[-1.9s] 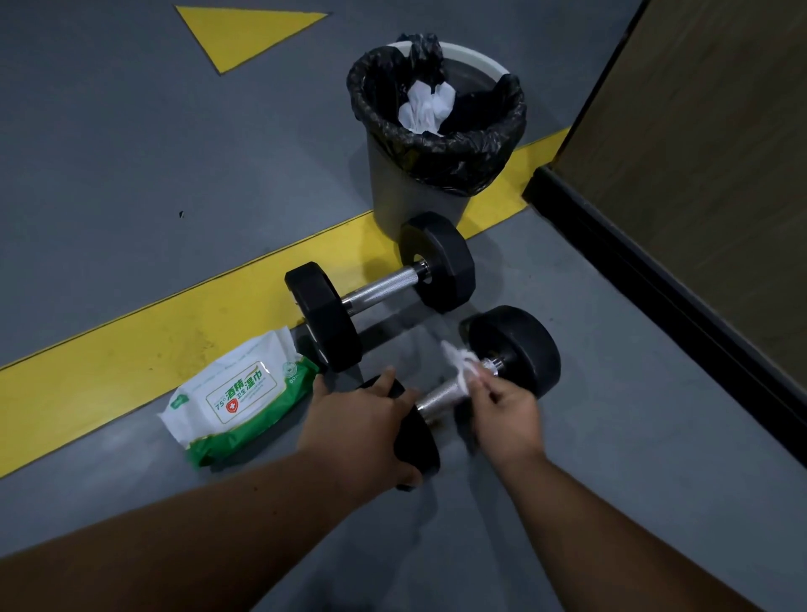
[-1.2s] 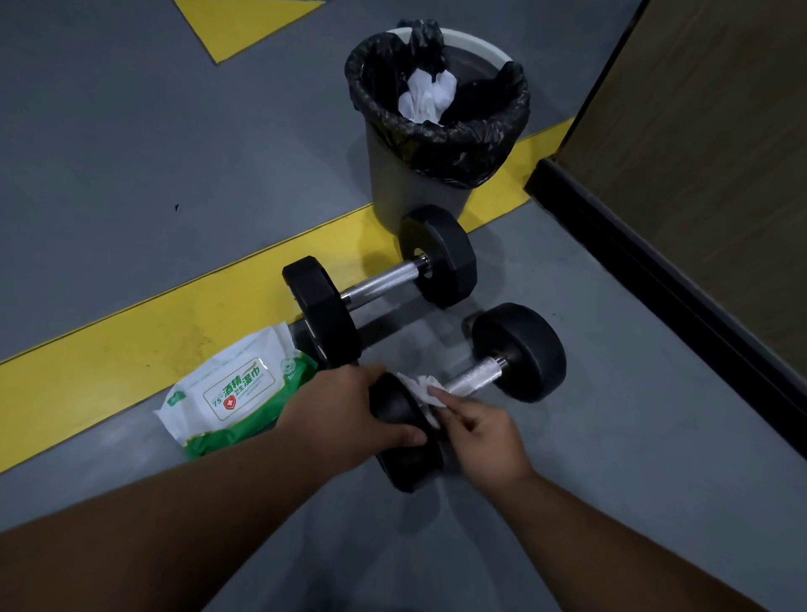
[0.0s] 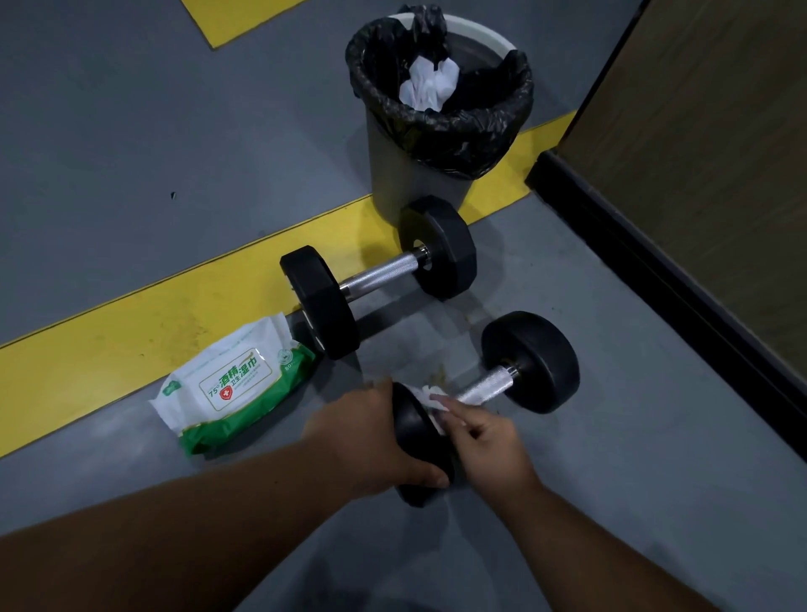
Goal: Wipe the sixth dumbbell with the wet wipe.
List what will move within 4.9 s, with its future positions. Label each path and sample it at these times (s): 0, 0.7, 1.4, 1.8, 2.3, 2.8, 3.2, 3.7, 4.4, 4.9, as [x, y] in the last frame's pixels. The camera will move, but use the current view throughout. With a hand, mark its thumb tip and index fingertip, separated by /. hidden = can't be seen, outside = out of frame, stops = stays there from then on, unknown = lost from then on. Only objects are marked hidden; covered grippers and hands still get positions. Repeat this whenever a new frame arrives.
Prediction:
black dumbbell with round heads: [477, 395] [475, 405] [479, 408] [479, 412] [484, 418] [492, 434] [501, 446] [505, 451] [520, 467] [524, 477]
white wet wipe: [430, 399] [482, 378] [499, 372] [487, 385] [497, 381] [504, 395] [508, 407] [516, 408] [494, 448] [532, 425]
left hand: [447, 484]/[405, 401] [445, 474]/[407, 418] [449, 484]/[407, 420] [449, 491]/[409, 423] [450, 485]/[407, 390] [442, 504]/[423, 422] [457, 541]/[424, 462] [450, 523]/[429, 427] [453, 535]/[461, 451] [450, 541]/[470, 466]
right hand: [439, 411]/[428, 392] [483, 398]/[477, 377] [502, 386]/[497, 367] [489, 396]/[488, 375] [504, 384]/[504, 366] [509, 409]/[505, 389] [520, 414]/[515, 391] [520, 423]/[519, 400] [505, 456]/[494, 441] [541, 437]/[536, 417]

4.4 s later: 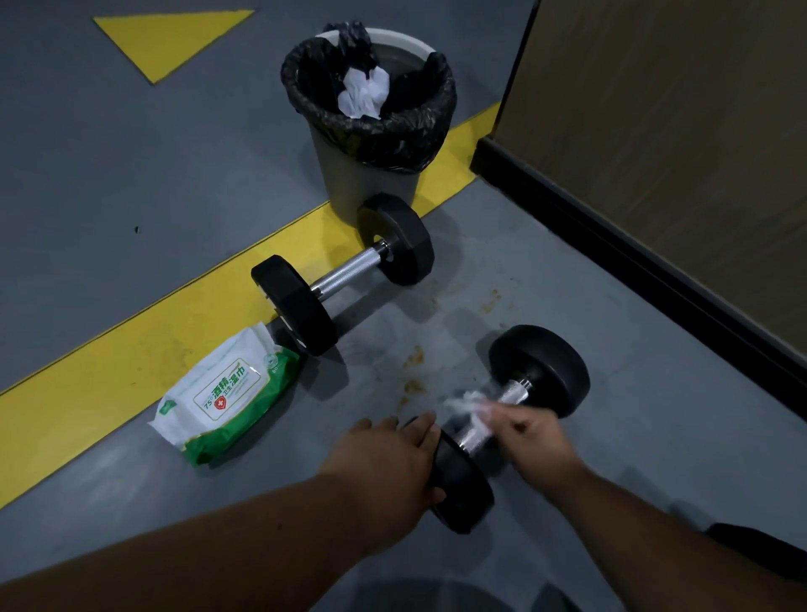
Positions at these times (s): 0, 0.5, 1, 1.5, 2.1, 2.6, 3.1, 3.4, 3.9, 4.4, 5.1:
black dumbbell with round heads: [492, 416] [496, 423] [501, 429] [512, 435] [506, 440] [514, 449] [533, 456] [536, 468] [553, 479] [556, 486] [571, 496]
white wet wipe: [470, 408] [502, 383] [494, 399] [474, 444] [520, 396] [518, 408] [486, 462] [537, 426] [555, 439] [550, 446] [532, 497]
left hand: [442, 485]/[441, 414] [440, 489]/[450, 424] [437, 504]/[459, 438] [444, 533]/[482, 464] [434, 532]/[482, 465] [465, 529]/[498, 493] [474, 538]/[527, 520] [488, 563]/[528, 550] [521, 601]/[558, 587] [534, 611]/[561, 600] [529, 605]/[549, 538]
right hand: [481, 413]/[469, 401] [511, 391]/[505, 375] [495, 420]/[488, 402] [486, 467]/[474, 447] [525, 407]/[515, 393] [523, 409]/[514, 402] [501, 479]/[488, 463] [546, 432]/[542, 417] [550, 438]/[553, 431] [548, 453]/[547, 443] [544, 496]/[534, 480]

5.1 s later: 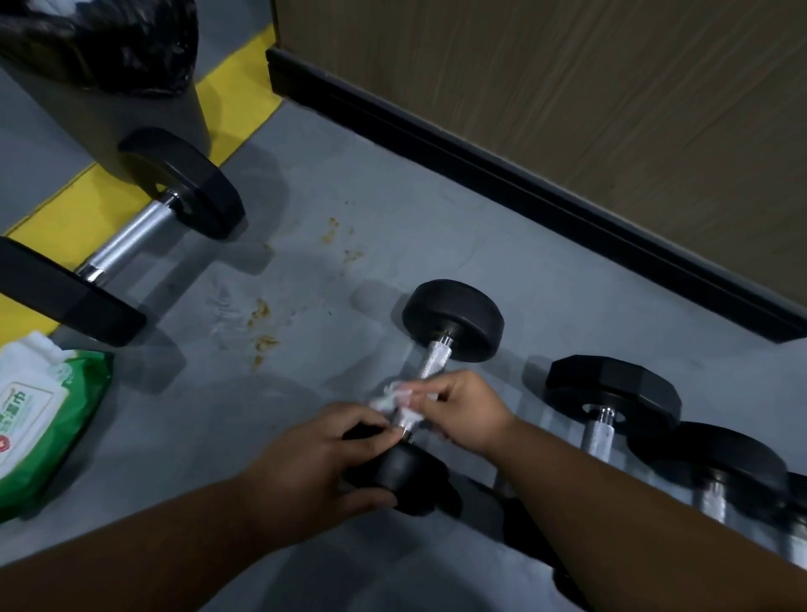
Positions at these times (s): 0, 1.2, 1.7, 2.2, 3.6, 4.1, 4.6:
black dumbbell with round heads: [422, 386] [448, 394] [458, 398] [473, 406] [466, 409] stops
white wet wipe: [396, 401] [422, 410] [429, 420] hidden [444, 446] [412, 424] [382, 403]
left hand: [394, 496]/[406, 430] [413, 510]/[444, 461] [427, 527]/[453, 474] [468, 556]/[492, 494] [162, 342]/[167, 315] [39, 265]/outside [35, 257]/[7, 256]
right hand: [405, 396]/[395, 385] [425, 413]/[418, 399] [433, 408]/[423, 407] [440, 443]/[428, 438] [450, 448]/[433, 450] unknown

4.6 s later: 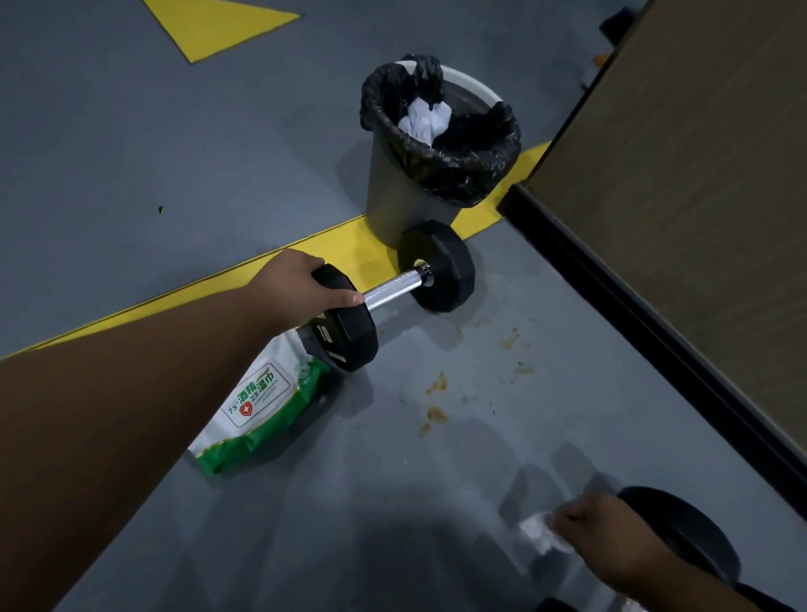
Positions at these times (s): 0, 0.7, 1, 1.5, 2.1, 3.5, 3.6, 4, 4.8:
white wet wipe: [543, 533] [369, 269] [388, 275] [386, 277] [364, 293] [389, 270] [362, 291] stops
left hand: [362, 295]/[330, 279] [365, 295]/[324, 277] [365, 293]/[321, 258] [364, 292]/[321, 251] [364, 291]/[324, 252] [362, 291]/[322, 253] [362, 291]/[326, 256] [362, 291]/[324, 252] [373, 310]/[330, 277]
right hand: [552, 522]/[583, 552] [376, 268]/[372, 265] [398, 270]/[398, 265] [390, 277]/[383, 272] [368, 289]/[361, 283] [387, 271]/[384, 267] [355, 292]/[347, 285] [358, 292]/[354, 284] [367, 297]/[356, 292]

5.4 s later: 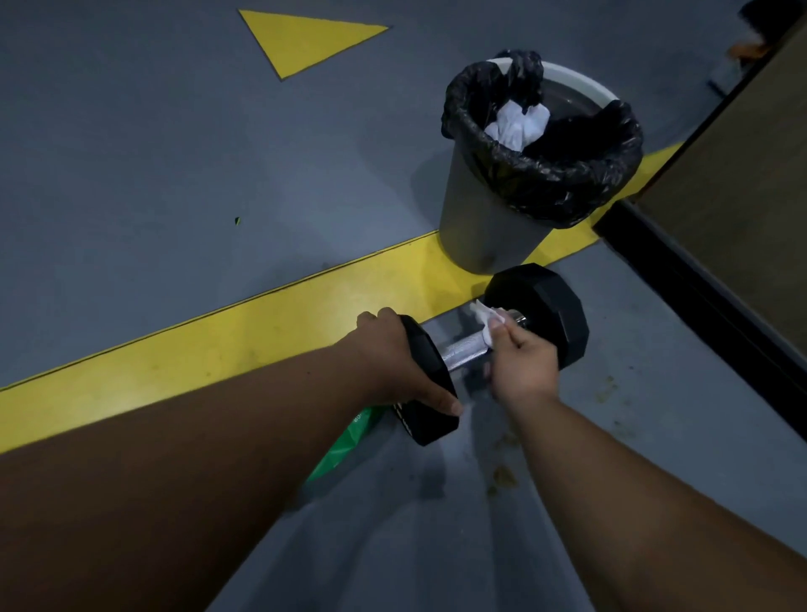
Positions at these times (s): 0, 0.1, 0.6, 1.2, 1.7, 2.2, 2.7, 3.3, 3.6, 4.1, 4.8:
black dumbbell with faceted heads: [474, 344] [476, 344] [476, 343] [473, 346] [470, 346] [476, 346] [494, 370] [495, 375] [494, 375] [494, 375] [504, 382]
white wet wipe: [488, 317] [464, 331] [442, 343] [484, 318] [476, 322] [446, 347] [458, 372] [507, 344] [490, 349] [501, 343] [467, 379]
left hand: [462, 409]/[399, 334] [460, 408]/[400, 332] [462, 406]/[402, 333] [461, 404]/[403, 317] [449, 390]/[404, 322] [463, 407]/[413, 341] [475, 460]/[426, 355] [490, 417]/[431, 355] [491, 418]/[431, 358] [491, 420]/[436, 359] [502, 444]/[430, 354]
right hand: [498, 319]/[496, 309] [462, 337]/[454, 324] [445, 345]/[432, 343] [492, 321]/[484, 309] [479, 325]/[471, 315] [451, 347]/[440, 339] [454, 378]/[446, 367] [515, 345]/[512, 334] [497, 348]/[485, 341] [513, 343]/[508, 331] [469, 390]/[457, 374]

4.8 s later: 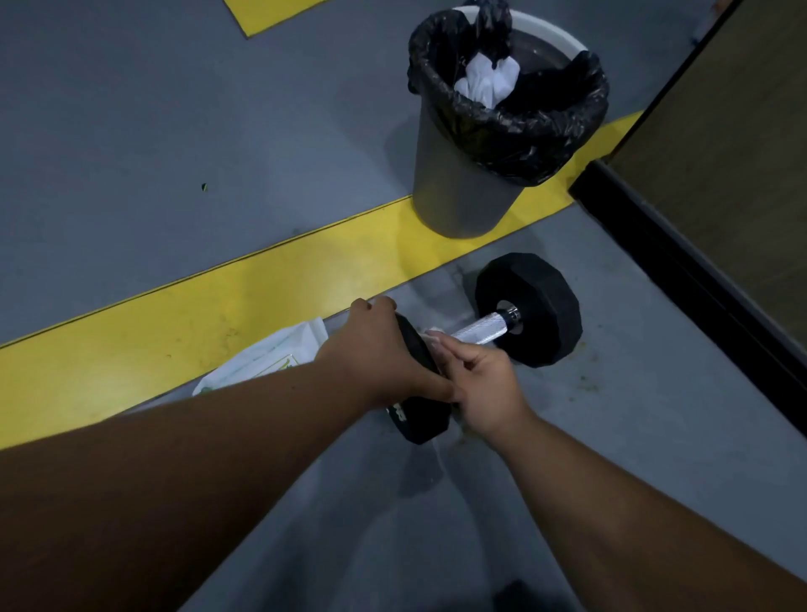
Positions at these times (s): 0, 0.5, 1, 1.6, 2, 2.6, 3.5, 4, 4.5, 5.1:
black dumbbell with faceted heads: [467, 337] [476, 356] [478, 360] [479, 358] [480, 357] [477, 358] [489, 389] [495, 390] stops
white wet wipe: [434, 337] [453, 352] [496, 326] [443, 362] [444, 359] [489, 328] [495, 360] [513, 353] [468, 388] [510, 357]
left hand: [462, 393]/[397, 313] [468, 434]/[413, 334] [473, 444]/[415, 337] [471, 440]/[415, 337] [471, 440]/[417, 336] [472, 441]/[416, 332] [490, 496]/[445, 381] [484, 495]/[444, 393] stops
right hand: [436, 347]/[425, 333] [461, 344]/[452, 338] [509, 331]/[506, 320] [442, 365]/[431, 357] [447, 369]/[435, 355] [497, 336]/[491, 320] [504, 361]/[499, 349] [527, 362]/[522, 345] [473, 382]/[467, 369] [515, 364]/[509, 349]

